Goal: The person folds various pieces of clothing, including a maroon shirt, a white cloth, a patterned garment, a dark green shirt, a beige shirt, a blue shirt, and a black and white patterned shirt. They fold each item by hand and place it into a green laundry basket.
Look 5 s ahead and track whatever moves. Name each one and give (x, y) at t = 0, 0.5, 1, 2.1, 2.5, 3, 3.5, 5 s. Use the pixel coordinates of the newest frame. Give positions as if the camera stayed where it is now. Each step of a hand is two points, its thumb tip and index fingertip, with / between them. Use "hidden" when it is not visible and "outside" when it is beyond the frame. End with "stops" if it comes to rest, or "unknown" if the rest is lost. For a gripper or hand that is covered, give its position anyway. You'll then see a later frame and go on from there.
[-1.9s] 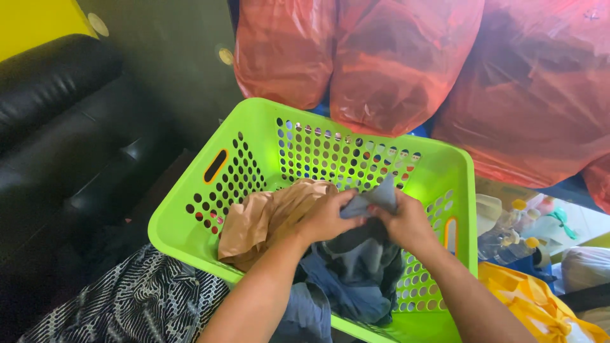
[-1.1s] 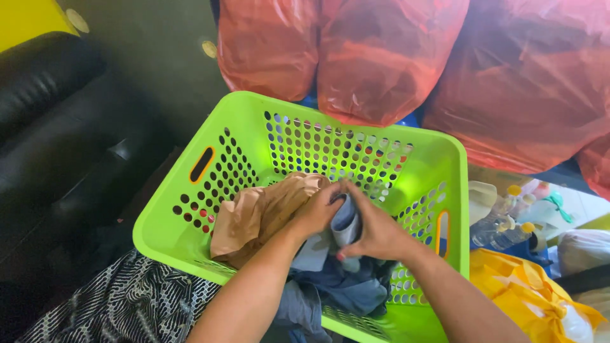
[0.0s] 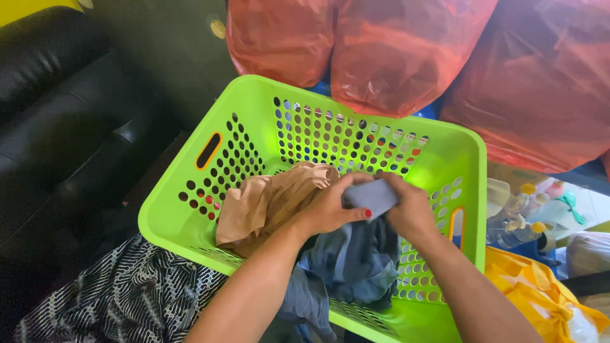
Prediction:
blue-gray shirt: (351, 252) (354, 234) (352, 242) (355, 245) (365, 224) (364, 236) (370, 214) (389, 230)
left hand: (376, 219)/(373, 182) (349, 196)/(341, 194) (341, 216)/(347, 191) (351, 227)/(359, 196) (345, 172)/(347, 147) (367, 208)/(366, 191) (372, 219)/(356, 187) (365, 235)/(356, 163)
right hand: (388, 204)/(377, 174) (428, 183)/(426, 148) (397, 198)/(384, 176) (431, 194)/(404, 168) (441, 176)/(437, 156) (402, 187)/(411, 141) (407, 196)/(404, 174) (422, 177)/(414, 167)

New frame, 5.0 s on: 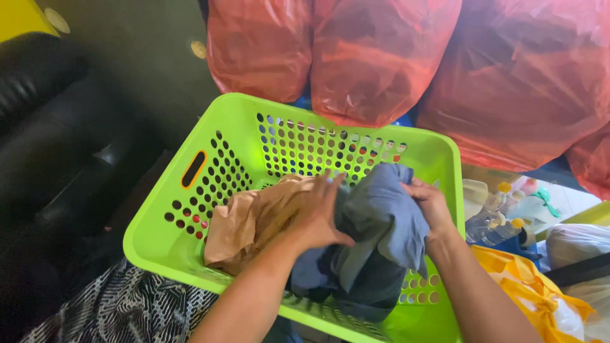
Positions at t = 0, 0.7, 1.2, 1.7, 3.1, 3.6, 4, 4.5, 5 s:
blue-gray shirt: (374, 238) (322, 230) (366, 243) (356, 244) (349, 238) (319, 228) (352, 221) (357, 226) (325, 211)
left hand: (351, 244)/(339, 175) (298, 158)/(300, 170) (346, 219)/(327, 200) (343, 207)/(345, 203) (332, 202)/(336, 192) (302, 168)/(308, 172) (339, 211)/(332, 180) (338, 195)/(332, 196) (302, 164)/(316, 169)
right hand: (401, 185)/(394, 176) (349, 259)/(351, 230) (392, 190)/(385, 194) (394, 173)/(388, 192) (385, 191)/(387, 188) (325, 257)/(340, 190) (389, 175)/(388, 172) (395, 172)/(389, 174) (357, 213)/(362, 176)

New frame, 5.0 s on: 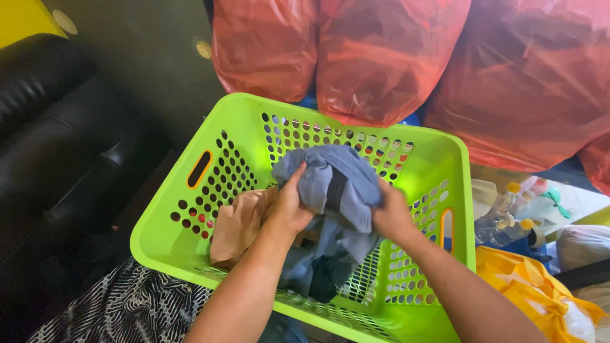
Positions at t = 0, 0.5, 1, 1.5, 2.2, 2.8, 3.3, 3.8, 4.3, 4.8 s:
blue-gray shirt: (329, 210) (366, 206) (349, 243) (280, 329) stops
black shirt with white stripes: hidden hidden hidden outside outside (187, 336) (267, 198) (343, 267) (345, 252) (339, 258)
left hand: (306, 162)/(319, 167) (366, 242)/(363, 217) (335, 234)/(325, 215) (273, 315)/(278, 285) outside (248, 320)/(249, 322) (333, 227)/(326, 235) (357, 219)/(339, 211) (323, 184)/(322, 180) (334, 208)/(339, 184)
right hand: (361, 212)/(366, 174) (398, 184)/(396, 160) (377, 222)/(385, 205) (383, 238)/(372, 210) outside outside/(219, 303) (339, 246)/(350, 199) (379, 201)/(380, 192) (385, 192)/(376, 178) (369, 195)/(368, 161)

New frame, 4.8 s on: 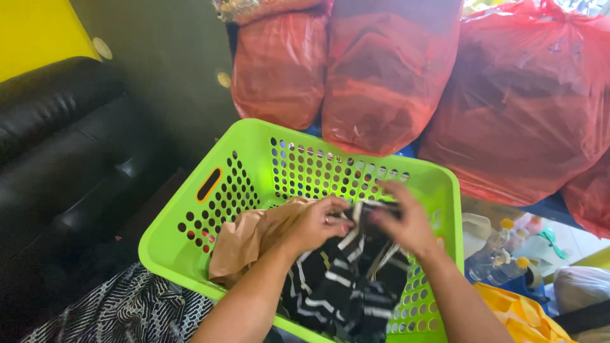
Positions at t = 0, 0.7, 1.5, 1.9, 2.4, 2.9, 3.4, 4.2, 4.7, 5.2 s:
black shirt with white stripes: (348, 272) (349, 268) (371, 259) (354, 278) (355, 279) (361, 267) (371, 269) (368, 256) (361, 267) (362, 250)
left hand: (342, 229)/(347, 207) (330, 222)/(327, 216) (323, 212)/(324, 204) (337, 229)/(336, 219) (346, 229)/(349, 216) (352, 231)/(331, 231) (348, 253)/(348, 242) (341, 233)/(339, 230) (329, 218)/(327, 213) (300, 216)/(304, 202)
right hand: (375, 219)/(376, 188) (410, 209)/(398, 193) (434, 192)/(433, 191) (356, 230)/(352, 220) (351, 245)/(351, 199) (369, 226)/(381, 184) (400, 211)/(391, 193) (428, 193)/(432, 173) (381, 224)/(369, 201) (408, 206)/(404, 195)

